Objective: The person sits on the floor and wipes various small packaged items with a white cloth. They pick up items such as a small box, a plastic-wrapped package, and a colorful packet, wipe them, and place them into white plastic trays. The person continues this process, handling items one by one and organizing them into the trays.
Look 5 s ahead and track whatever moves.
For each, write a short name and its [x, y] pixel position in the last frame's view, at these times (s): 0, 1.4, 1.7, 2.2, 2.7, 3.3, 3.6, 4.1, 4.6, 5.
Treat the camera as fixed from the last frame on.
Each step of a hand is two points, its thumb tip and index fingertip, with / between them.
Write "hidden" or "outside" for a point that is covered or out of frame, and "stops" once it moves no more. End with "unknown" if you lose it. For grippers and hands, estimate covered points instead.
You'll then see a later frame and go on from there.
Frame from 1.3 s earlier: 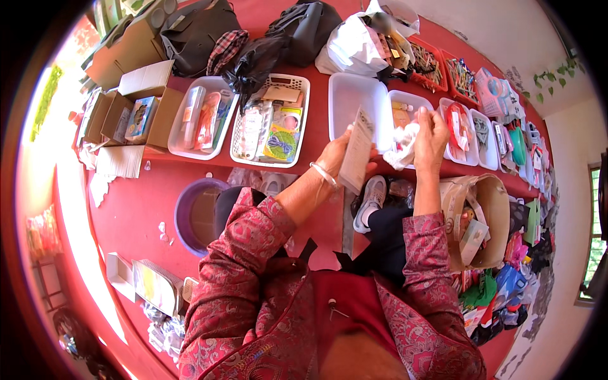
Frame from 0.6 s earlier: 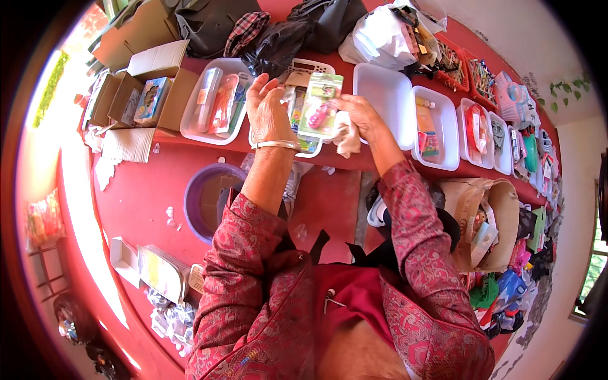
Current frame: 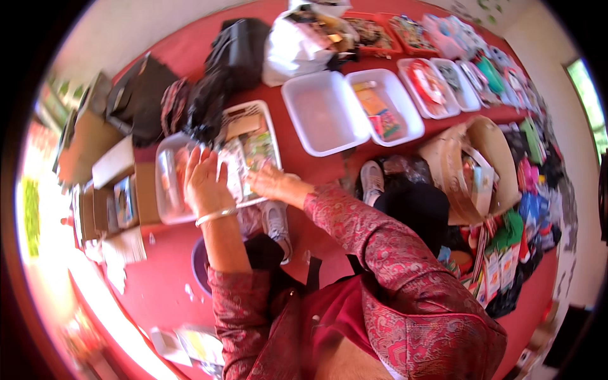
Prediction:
white cloth: hidden [399, 138] [403, 138] [399, 141] [405, 114] [359, 195] [367, 189] [373, 167] [385, 168] [386, 154]
pack of colorful markers: [385, 124] [388, 122] [391, 121] [387, 122] [399, 83] [325, 160] [314, 164] [340, 159] [339, 175] [344, 165]
left hand: [204, 160]/[197, 148] [297, 136]/[299, 130] [301, 135]/[304, 130] [305, 137]/[309, 132] [312, 130]/[310, 122] [302, 134]/[305, 134] [285, 130]/[293, 131] [321, 145]/[334, 134] [350, 145]/[353, 141] [337, 129]/[343, 134]
right hand: [265, 187]/[248, 179] [397, 123]/[398, 120] [400, 119]/[401, 119] [392, 129]/[398, 123] [395, 91]/[394, 94] [334, 175]/[337, 163] [335, 152]/[335, 155] [353, 121]/[349, 126] [361, 122]/[355, 129] [359, 109]/[352, 115]

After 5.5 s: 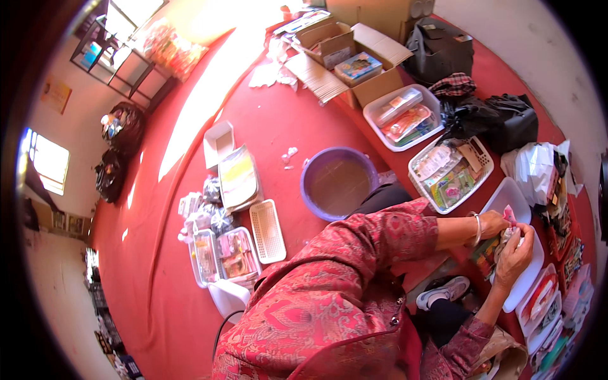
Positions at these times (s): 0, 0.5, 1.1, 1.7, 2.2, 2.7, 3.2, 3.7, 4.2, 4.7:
white cloth: [509, 239] [514, 243] [519, 248] [503, 271] [499, 277] [505, 286] [499, 260] [504, 303] [511, 297] [530, 288]
pack of colorful markers: [494, 245] [491, 230] [496, 219] [483, 262] [496, 249] [508, 253] [482, 272] [498, 265] [517, 253] [506, 253]
left hand: [503, 232]/[505, 231] [502, 224]/[503, 235] [503, 196]/[509, 207] [497, 261]/[493, 262] [515, 229]/[508, 225] [486, 262]/[504, 265] [483, 267]/[502, 260] [492, 262]/[513, 255] [510, 244]/[517, 239] [502, 251]/[510, 244]
right hand: [518, 231]/[521, 225] [505, 224]/[507, 229] [531, 238]/[532, 240] [520, 232]/[522, 234] [522, 241]/[515, 238] [530, 257]/[524, 252] [518, 233]/[520, 237] [523, 264]/[513, 268] [535, 266]/[531, 266] [556, 279]/[554, 278]

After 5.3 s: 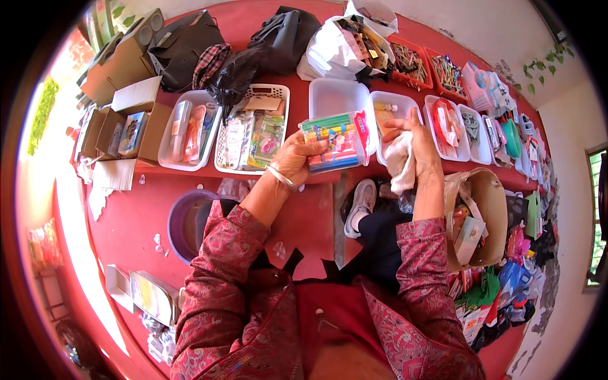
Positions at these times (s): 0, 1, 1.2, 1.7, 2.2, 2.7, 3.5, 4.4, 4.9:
white cloth: [401, 161] [364, 156] [350, 154] [390, 138] [338, 212] [351, 200] [369, 183] [379, 189] [371, 174]
pack of colorful markers: [335, 142] [308, 137] [331, 150] [321, 149] [298, 126] [313, 138] [341, 152] [353, 165] [345, 132]
left hand: [327, 143]/[332, 131] [301, 142]/[331, 116] [324, 169]/[346, 142] [314, 153]/[342, 123] [275, 103]/[313, 97] [293, 114]/[324, 117] [333, 155]/[343, 143] [347, 183]/[352, 173] [340, 145]/[341, 134]
right hand: [412, 108]/[387, 129] [346, 171]/[338, 158] [358, 133]/[358, 125] [408, 107]/[410, 107] [330, 181]/[328, 171] [347, 150]/[331, 134] [371, 131]/[359, 145] [363, 151]/[359, 149] [374, 126]/[367, 128]

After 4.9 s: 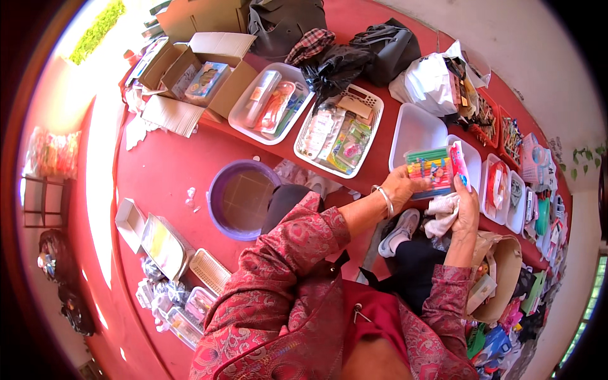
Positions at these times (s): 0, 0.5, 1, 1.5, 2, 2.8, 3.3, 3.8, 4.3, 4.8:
white cloth: [441, 215] [446, 219] [436, 211] [426, 215] [426, 212] [411, 217] [404, 223] [438, 215] [454, 210] [453, 203]
pack of colorful markers: [435, 172] [434, 172] [278, 95] [260, 111] [291, 97] [283, 95] [295, 92] stops
left hand: [431, 184]/[433, 172] [430, 178]/[433, 168] [282, 107]/[277, 97] [260, 115]/[254, 113] [289, 104]/[284, 108] [275, 103]/[278, 89] [290, 86]/[294, 78] [426, 169]/[427, 168] [381, 266]/[382, 260] [388, 255]/[396, 244]
right hand: [459, 177]/[451, 174] [457, 177]/[449, 177] [449, 170]/[435, 172] [432, 178]/[421, 183] [430, 179]/[420, 183] [406, 186]/[399, 190] [404, 182]/[399, 191] [434, 153]/[428, 156] [449, 195]/[456, 184] [453, 193]/[457, 188]

